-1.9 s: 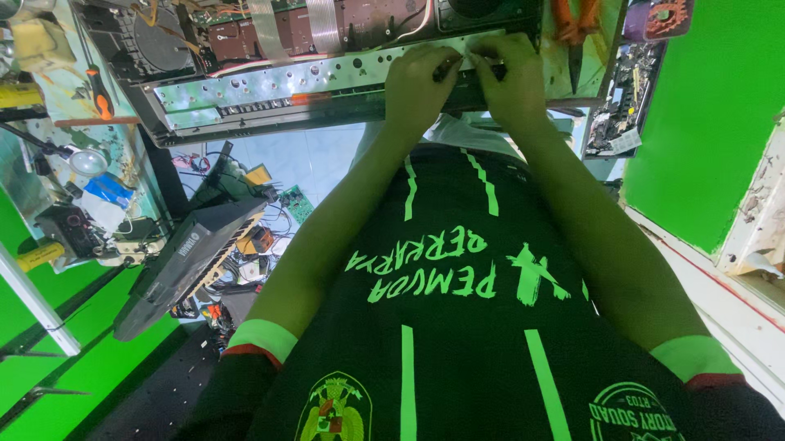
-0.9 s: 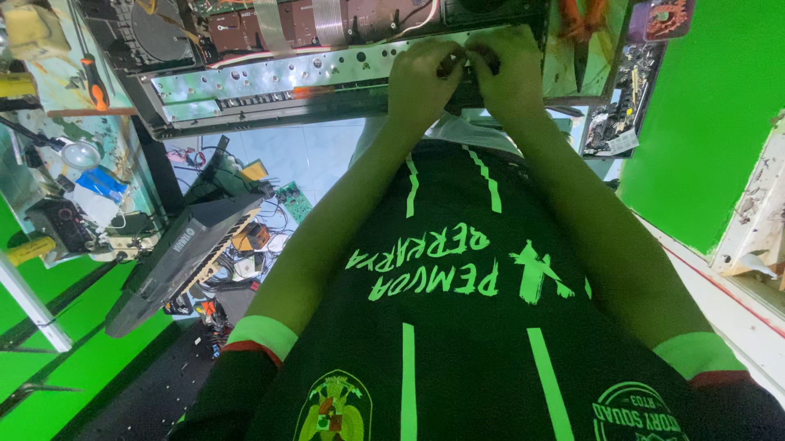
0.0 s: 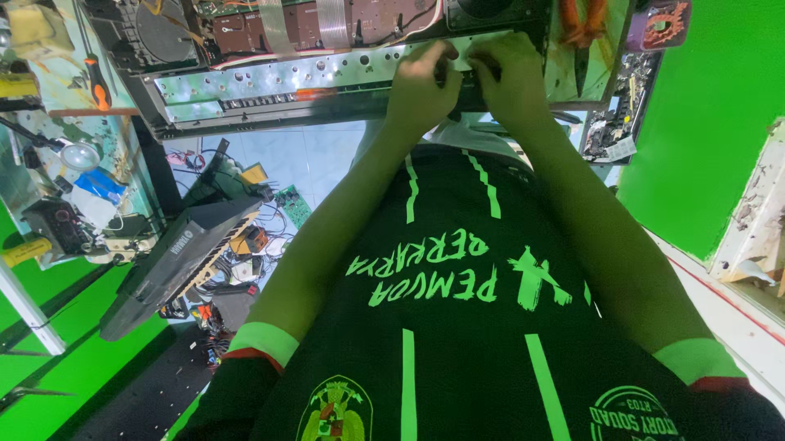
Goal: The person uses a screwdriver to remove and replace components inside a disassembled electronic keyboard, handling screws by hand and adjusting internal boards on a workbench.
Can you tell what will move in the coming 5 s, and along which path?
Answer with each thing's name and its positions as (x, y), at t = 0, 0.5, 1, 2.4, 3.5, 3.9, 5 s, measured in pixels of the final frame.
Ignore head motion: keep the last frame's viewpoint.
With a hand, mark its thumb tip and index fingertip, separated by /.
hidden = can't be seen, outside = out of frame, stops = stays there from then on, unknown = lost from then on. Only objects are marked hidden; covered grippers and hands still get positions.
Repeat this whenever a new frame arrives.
left hand: (455, 68)/(455, 57) (464, 66)/(461, 53) (467, 62)/(465, 48) (458, 94)/(466, 67) (461, 69)/(467, 53) (460, 69)/(465, 56) (453, 63)/(454, 50)

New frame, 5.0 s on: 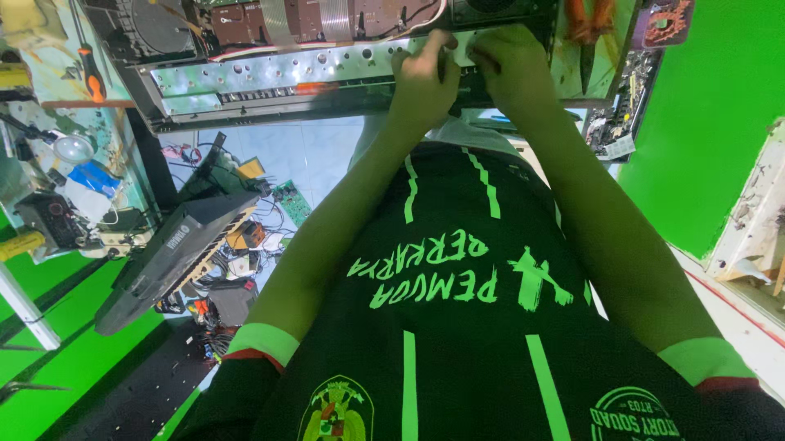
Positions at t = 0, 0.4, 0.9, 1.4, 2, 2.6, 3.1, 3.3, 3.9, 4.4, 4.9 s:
left hand: (456, 56)/(458, 43) (458, 64)/(461, 43) (463, 68)/(464, 40) (467, 58)/(465, 33) (473, 62)/(468, 38) (468, 62)/(466, 47) (469, 64)/(464, 47) (473, 60)/(465, 49) (470, 61)/(465, 46) (466, 63)/(461, 52) (463, 72)/(467, 40)
right hand: (477, 52)/(475, 44) (478, 56)/(476, 42) (481, 58)/(476, 48) (481, 58)/(480, 51) (482, 57)/(480, 48) (483, 55)/(480, 48) (481, 60)/(481, 52) (478, 57)/(482, 50) (473, 52)/(481, 47) (481, 50)/(479, 40) (491, 61)/(489, 44)

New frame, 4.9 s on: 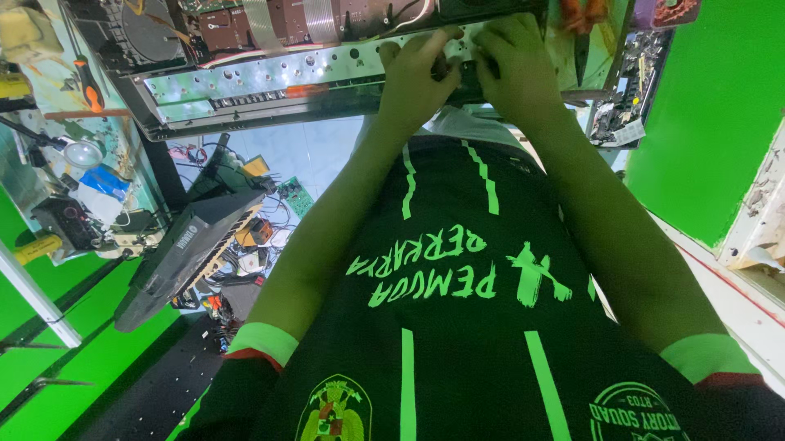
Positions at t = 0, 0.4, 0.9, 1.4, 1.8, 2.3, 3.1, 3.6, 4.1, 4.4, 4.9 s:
right hand: (485, 54)/(482, 37) (476, 58)/(474, 40) (471, 55)/(472, 39) (472, 53)/(472, 39) (470, 60)/(472, 41) (469, 58)/(471, 43) (468, 60)/(473, 42) (470, 54)/(471, 41) (471, 59)/(470, 41) (470, 58)/(466, 41) (471, 51)/(467, 43)

